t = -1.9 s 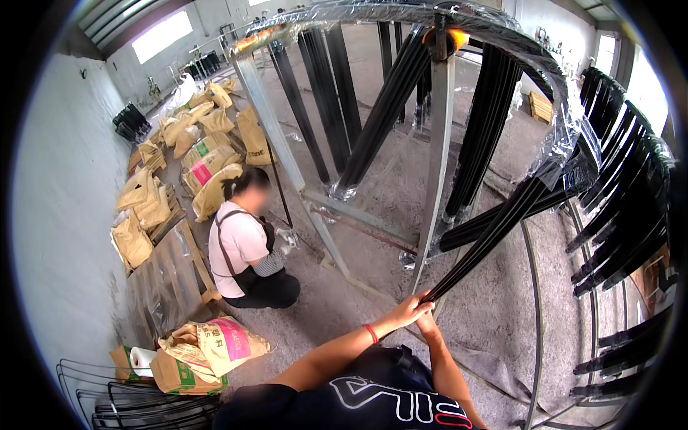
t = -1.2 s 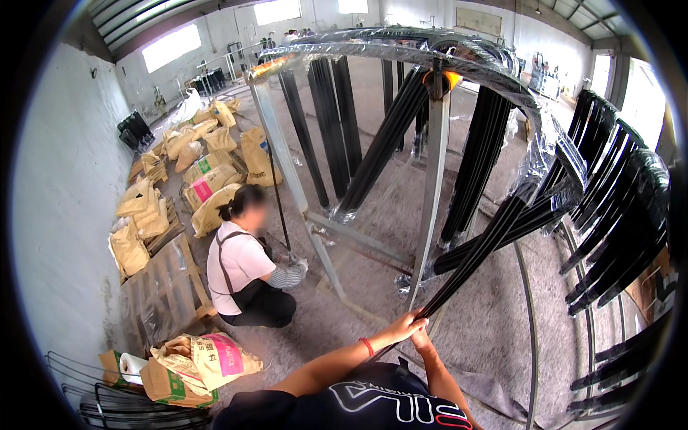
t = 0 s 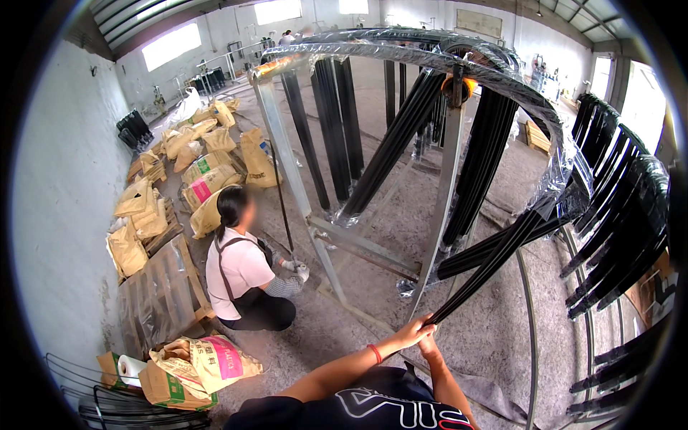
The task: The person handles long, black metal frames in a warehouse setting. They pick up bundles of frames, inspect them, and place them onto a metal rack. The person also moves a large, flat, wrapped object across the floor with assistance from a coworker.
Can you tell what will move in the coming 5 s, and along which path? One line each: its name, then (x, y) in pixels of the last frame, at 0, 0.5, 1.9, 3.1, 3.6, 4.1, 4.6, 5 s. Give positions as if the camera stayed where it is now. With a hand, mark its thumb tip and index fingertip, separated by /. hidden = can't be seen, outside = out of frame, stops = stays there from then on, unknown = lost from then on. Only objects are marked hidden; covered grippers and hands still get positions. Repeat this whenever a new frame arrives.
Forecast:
bundle of black U-shaped metal frames with plastic wrap: (503, 250) (500, 246) (498, 246) (493, 230) (476, 234) (441, 262) (394, 277) (383, 270)
left hand: (435, 327)/(431, 329) (435, 325)/(433, 325) (433, 327)/(429, 330) (447, 311)/(444, 318) (446, 304)/(443, 311) (375, 344)/(374, 335) (371, 373)/(373, 367) (387, 328)/(377, 308)
right hand: (409, 328)/(413, 324) (411, 326)/(414, 329) (407, 330)/(413, 327) (423, 313)/(429, 308) (424, 306)/(425, 305) (389, 320)/(396, 329) (370, 324)/(376, 332) (367, 325)/(371, 335)

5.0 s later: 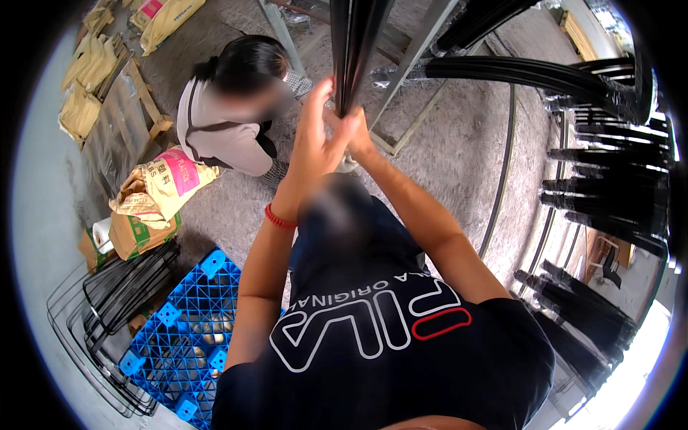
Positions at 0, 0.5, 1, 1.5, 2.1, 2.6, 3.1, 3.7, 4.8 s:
bundle of black U-shaped metal frames with plastic wrap: (356, 38) (396, 34) (400, 39) (392, 38) (383, 37) (361, 34) (369, 34) (377, 35) outside
left hand: (348, 112)/(336, 80) (397, 80)/(394, 74) (406, 80)/(403, 74) (395, 81)/(394, 74) (391, 76)/(389, 71) (372, 79)/(370, 80) (380, 78)/(376, 76) (388, 78)/(385, 74) (380, 80)/(378, 81)
right hand: (324, 108)/(329, 123) (339, 103)/(338, 114) (338, 105)/(341, 112) (327, 108)/(330, 104) (326, 106)/(329, 114) (319, 107)/(324, 119) (324, 106)/(325, 117) (326, 109)/(326, 114) (334, 101)/(337, 104)

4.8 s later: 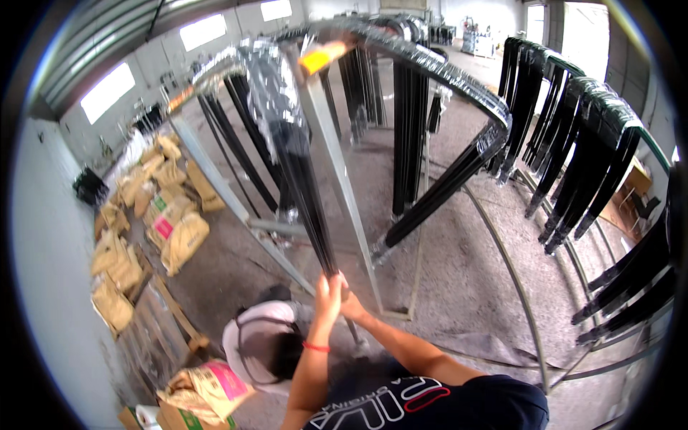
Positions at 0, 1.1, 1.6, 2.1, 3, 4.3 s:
bundle of black U-shaped metal frames with plastic wrap: (308, 204) (287, 205) (300, 203) (306, 206) (296, 206) (357, 211)
right hand: (329, 298)/(333, 299) (323, 304)/(331, 305) (330, 303)/(337, 304) (328, 303)/(334, 305) (324, 308)/(327, 305) (333, 311)/(341, 317)

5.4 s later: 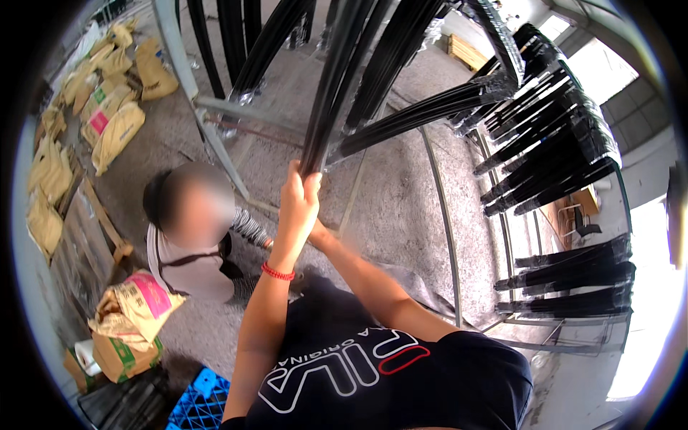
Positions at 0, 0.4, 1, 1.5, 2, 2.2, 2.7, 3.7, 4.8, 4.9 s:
bundle of black U-shaped metal frames with plastic wrap: (331, 97) (313, 89) (322, 89) (366, 80) (363, 90) (368, 91) (353, 92) stops
left hand: (311, 172)/(308, 170) (305, 176)/(300, 174) (307, 179)/(302, 177) (316, 177)/(304, 176) (316, 177)/(301, 173) (321, 176)/(306, 172) (310, 180)/(298, 178) (309, 181)/(296, 179) (327, 179)/(311, 176) (323, 179)/(308, 176)
right hand: (278, 213)/(278, 201) (272, 214)/(275, 191) (282, 210)/(281, 194) (281, 213)/(284, 197) (278, 213)/(282, 202) (280, 214)/(285, 205) (276, 215)/(282, 211) (275, 216)/(284, 224) (283, 226)/(294, 236) (282, 225)/(292, 235)

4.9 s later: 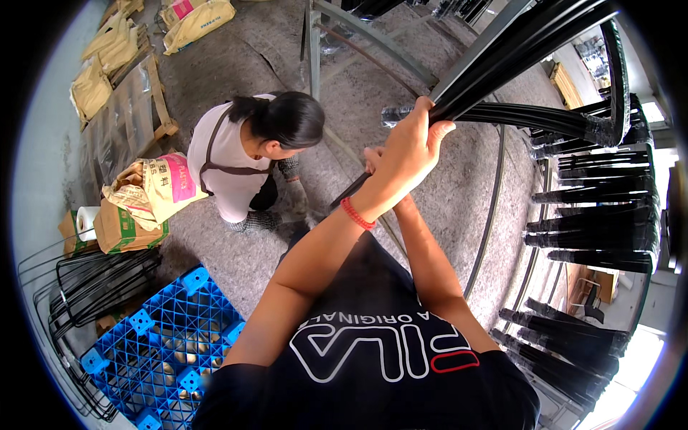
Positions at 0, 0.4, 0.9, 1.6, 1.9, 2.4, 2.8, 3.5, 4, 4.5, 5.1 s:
bundle of black U-shaped metal frames with plastic wrap: (505, 60) (501, 57) (503, 54) (507, 66) (505, 75) (502, 74) (497, 75) (450, 58) (468, 65) (494, 84) (496, 78)
left hand: (452, 120)/(432, 112) (445, 119)/(426, 113) (442, 116)/(426, 110) (440, 118)/(422, 112) (440, 121)/(420, 109) (435, 118)/(414, 107) (433, 115)/(414, 108) (417, 115)/(402, 108) (417, 118)/(404, 110) (444, 121)/(422, 113) (443, 120)/(424, 111)
right hand: (366, 150)/(372, 165) (364, 148)/(373, 161) (364, 143)/(372, 157) (358, 142)/(366, 156) (355, 142)/(363, 156) (353, 136)/(360, 152) (358, 138)/(363, 144) (353, 134)/(356, 123) (365, 131)/(361, 120) (359, 137)/(363, 151) (357, 139)/(362, 154)

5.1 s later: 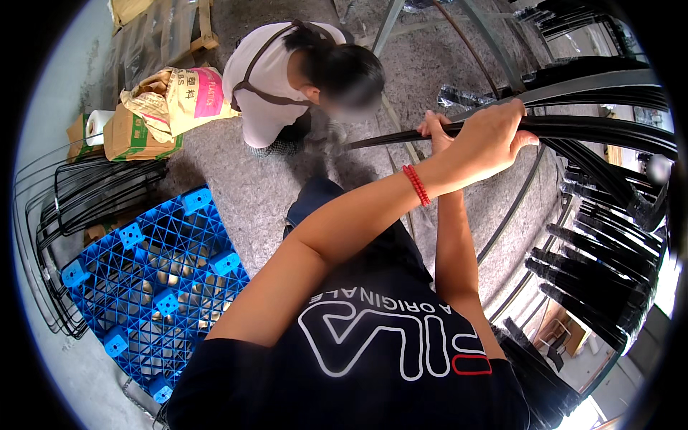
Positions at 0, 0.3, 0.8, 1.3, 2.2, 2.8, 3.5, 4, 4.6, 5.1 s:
bundle of black U-shaped metal frames with plastic wrap: (591, 128) (590, 131) (592, 130) (596, 131) (570, 92) (548, 37) (544, 34) (581, 111) (577, 109) (552, 81)
left hand: (535, 140)/(518, 121) (532, 143)/(509, 126) (529, 140)/(512, 121) (535, 143)/(516, 124) (526, 139)/(519, 127) (514, 127)/(511, 120) (527, 138)/(519, 136) (544, 157)/(537, 145) (535, 151)/(527, 136) (511, 127)/(506, 121)
right hand: (429, 112)/(428, 129) (429, 113)/(428, 130) (429, 113)/(427, 128) (435, 115)/(434, 130) (427, 123)/(427, 127) (431, 117)/(431, 116) (432, 122)/(433, 122) (456, 139)/(460, 130) (454, 127)/(457, 118) (440, 113)/(442, 105)

